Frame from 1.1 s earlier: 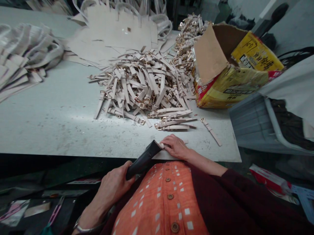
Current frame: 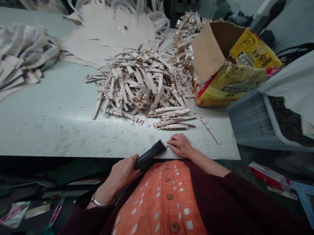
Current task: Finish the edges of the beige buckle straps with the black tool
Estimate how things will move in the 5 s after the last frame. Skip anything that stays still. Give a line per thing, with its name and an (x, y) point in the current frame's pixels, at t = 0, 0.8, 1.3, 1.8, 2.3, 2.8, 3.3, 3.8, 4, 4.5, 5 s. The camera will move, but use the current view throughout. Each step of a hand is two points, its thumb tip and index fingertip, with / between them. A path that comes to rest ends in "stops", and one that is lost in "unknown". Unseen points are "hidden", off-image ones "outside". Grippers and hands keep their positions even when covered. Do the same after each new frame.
black nozzle tool: (150, 155) (159, 151) (162, 149) (162, 149) (153, 141) (161, 147) (149, 151) (148, 152) (155, 153) (156, 150) (162, 148)
beige buckle strap: (168, 144) (176, 144) (178, 143) (177, 144) (174, 144) (178, 144) (173, 145) (173, 145) (175, 144) (177, 144) (179, 143)
left hand: (137, 168)/(138, 162) (143, 165)/(145, 158) (146, 156)/(148, 154) (146, 156)/(148, 154) (141, 155)/(140, 150) (146, 158)/(147, 153) (135, 163)/(136, 158) (135, 165)/(135, 160) (140, 166)/(141, 161) (142, 164)/(142, 159) (147, 158)/(147, 154)
right hand: (171, 146)/(167, 144) (173, 147)/(170, 134) (178, 148)/(170, 134) (178, 148)/(171, 135) (178, 147)/(172, 134) (178, 147)/(172, 133) (175, 148)/(170, 136) (174, 148)/(171, 140) (174, 147)/(171, 140) (175, 147)/(172, 139) (177, 147)/(172, 137)

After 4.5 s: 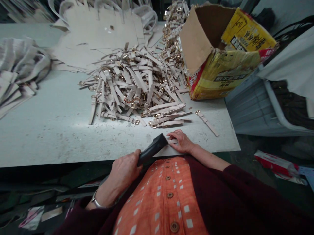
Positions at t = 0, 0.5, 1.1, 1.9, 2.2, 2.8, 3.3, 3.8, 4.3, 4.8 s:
black nozzle tool: (153, 149) (158, 146) (158, 144) (144, 148) (145, 152) (160, 151) (156, 153) (148, 152) (147, 151) (142, 154)
beige buckle strap: (172, 142) (174, 140) (173, 141) (166, 141) (168, 144) (176, 143) (175, 142) (195, 127) (203, 124) (203, 124)
beige buckle strap: (170, 123) (170, 123) (170, 123) (170, 123) (170, 123) (170, 123) (170, 123) (170, 123) (170, 123) (164, 131)
left hand: (138, 164)/(139, 159) (142, 158)/(143, 154) (145, 158)/(145, 152) (136, 164)/(135, 161) (135, 168)/(135, 164) (150, 165)/(148, 160) (145, 167)/(145, 161) (139, 166)/(139, 162) (138, 167)/(138, 163) (133, 170)/(133, 165)
right hand: (171, 145)/(167, 137) (173, 144)/(167, 135) (174, 144)/(167, 132) (170, 142)/(169, 140) (172, 143)/(170, 144) (174, 146)/(172, 141) (174, 146)/(171, 139) (196, 130)/(196, 126) (182, 126)/(180, 121) (169, 133)/(165, 130)

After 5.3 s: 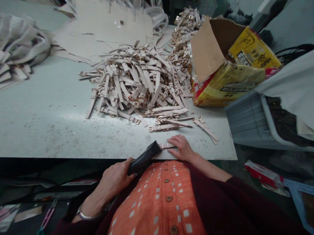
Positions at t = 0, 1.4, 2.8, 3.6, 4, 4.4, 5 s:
black nozzle tool: (144, 157) (148, 155) (156, 153) (156, 154) (154, 147) (146, 154) (159, 154)
beige buckle strap: (167, 145) (167, 145) (175, 145) (174, 145) (173, 146) (172, 151) (178, 148)
left hand: (131, 173)/(133, 164) (133, 170)/(135, 163) (141, 167)/(142, 160) (141, 166)/(143, 160) (142, 162)/(141, 157) (132, 171)/(132, 166) (149, 169)/(145, 165)
right hand: (169, 151)/(168, 142) (167, 148)/(167, 149) (172, 148)/(170, 144) (176, 147)/(170, 144) (172, 149)/(170, 144) (173, 151)/(173, 151) (173, 152)/(174, 152)

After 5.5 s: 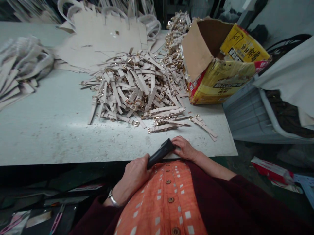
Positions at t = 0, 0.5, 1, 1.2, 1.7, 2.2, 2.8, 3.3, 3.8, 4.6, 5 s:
black nozzle tool: (160, 154) (144, 156) (141, 158) (139, 159) (142, 160) (148, 153) (148, 153) (147, 154) (148, 154) (146, 151) (155, 157)
beige buckle strap: (177, 146) (198, 129) (203, 130) stops
beige buckle strap: (163, 127) (163, 127) (158, 128) (157, 129) (166, 146) (168, 146) (168, 146) (167, 148) (167, 146) (169, 146) (171, 146)
left hand: (151, 167)/(148, 164) (132, 173)/(133, 166) (130, 176)/(131, 169) (128, 177)/(129, 172) (128, 178)/(130, 170) (133, 168)/(136, 161) (133, 168)/(135, 162) (132, 168)/(135, 161) (133, 169)/(135, 162) (133, 167)/(134, 162) (141, 170)/(143, 166)
right hand: (172, 151)/(170, 147) (198, 131)/(200, 127) (159, 132)/(156, 127) (157, 131)/(155, 127) (167, 149)/(164, 145) (168, 148)/(165, 146) (171, 149)/(166, 146) (167, 149)/(166, 148) (168, 143)/(169, 146) (171, 149)/(167, 143) (172, 148)/(167, 140)

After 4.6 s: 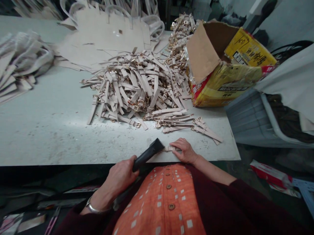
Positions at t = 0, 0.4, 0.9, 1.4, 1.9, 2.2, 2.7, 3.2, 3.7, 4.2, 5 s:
black nozzle tool: (148, 154) (158, 161) (160, 159) (156, 153) (157, 155) (150, 154) (151, 153) (158, 152) (156, 155) (159, 157) (149, 160)
left hand: (135, 170)/(136, 165) (144, 174)/(145, 170) (145, 170)/(147, 167) (142, 169)/(142, 164) (143, 169)/(144, 162) (137, 169)/(138, 163) (138, 168)/(139, 163) (144, 166)/(146, 161) (143, 169)/(145, 162) (144, 170)/(145, 164) (136, 176)/(137, 169)
right hand: (173, 152)/(170, 146) (175, 151)/(170, 143) (178, 149)/(171, 139) (179, 148)/(171, 139) (179, 149)/(171, 140) (178, 151)/(171, 141) (174, 151)/(171, 141) (174, 150)/(171, 140) (175, 151)/(171, 139) (175, 151)/(172, 139) (176, 154)/(173, 154)

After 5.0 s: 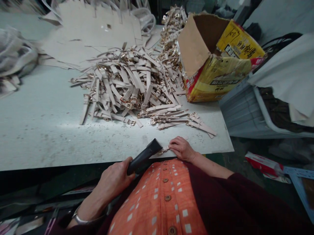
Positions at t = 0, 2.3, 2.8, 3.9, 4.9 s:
beige buckle strap: (202, 124) (228, 24) hidden hidden hidden
beige buckle strap: (201, 127) (228, 23) hidden hidden hidden
beige buckle strap: (167, 149) (227, 24) hidden hidden hidden
beige buckle strap: (203, 123) (228, 24) hidden hidden hidden
beige buckle strap: hidden hidden (165, 119) (168, 142) (166, 143)
left hand: (131, 172)/(132, 166) (134, 178)/(137, 169) (138, 175)/(139, 171) (139, 175)/(138, 171) (134, 171)/(137, 163)
right hand: (171, 149)/(168, 149) (231, 22)/(239, 14) (164, 120)/(163, 118) (171, 147)/(166, 140) (172, 146)/(166, 142)

